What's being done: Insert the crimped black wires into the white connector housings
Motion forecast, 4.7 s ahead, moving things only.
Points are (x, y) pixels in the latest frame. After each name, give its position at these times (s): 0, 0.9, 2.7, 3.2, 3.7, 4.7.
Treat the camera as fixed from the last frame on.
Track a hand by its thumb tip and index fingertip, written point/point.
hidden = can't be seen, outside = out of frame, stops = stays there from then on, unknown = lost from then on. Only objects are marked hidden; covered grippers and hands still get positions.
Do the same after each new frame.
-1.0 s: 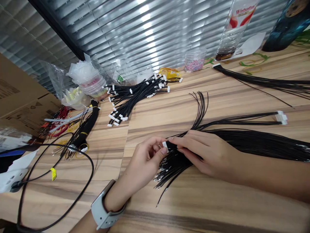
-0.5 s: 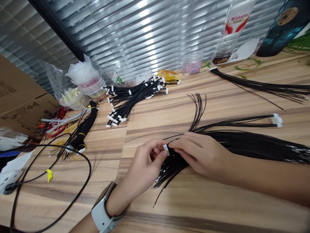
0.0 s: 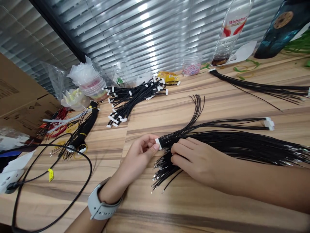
black wire harness with wide white connector: (193, 128) (196, 128) (200, 128) (198, 130) (200, 131) (206, 123)
bundle of loose crimped black wires: (230, 142) (230, 142) (230, 142) (230, 142) (230, 142) (223, 149)
right hand: (179, 161)/(176, 164) (178, 149)/(174, 151) (175, 148)/(163, 141) (176, 148)/(164, 143) (177, 148)/(166, 145) (180, 112)/(173, 127)

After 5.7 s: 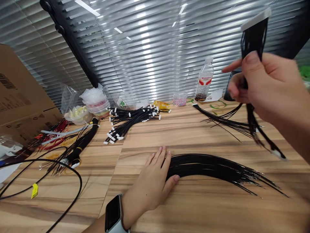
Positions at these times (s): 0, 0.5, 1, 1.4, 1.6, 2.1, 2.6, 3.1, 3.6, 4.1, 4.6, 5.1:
black wire harness with wide white connector: (251, 97) (225, 119) (223, 122) stops
thin black wire harness with white connectors: hidden hidden hidden hidden (138, 114) (158, 108) (175, 142) (181, 152) (184, 145) (188, 144) (190, 144) (192, 145)
bundle of loose crimped black wires: (206, 165) (203, 166) (198, 169) (194, 168) (193, 169) (200, 164) stops
left hand: (177, 176)/(171, 152) (170, 174)/(172, 161) (166, 174)/(167, 174) (166, 172)/(165, 167) (176, 175)/(164, 154) (132, 133)/(132, 131) (149, 151)/(145, 145) (145, 156)/(146, 150) (148, 161)/(150, 154) (152, 165)/(153, 160) (153, 165)/(153, 160) (153, 167)/(154, 162)
right hand: (250, 52)/(223, 71) (207, 105)/(206, 95) (160, 123)/(154, 117) (152, 115)/(153, 110) (153, 110)/(155, 109) (177, 117)/(172, 103) (204, 142)/(193, 128) (159, 161)/(158, 166) (164, 153)/(163, 158) (163, 161)/(162, 165) (163, 163)/(162, 167) (163, 164)/(162, 168)

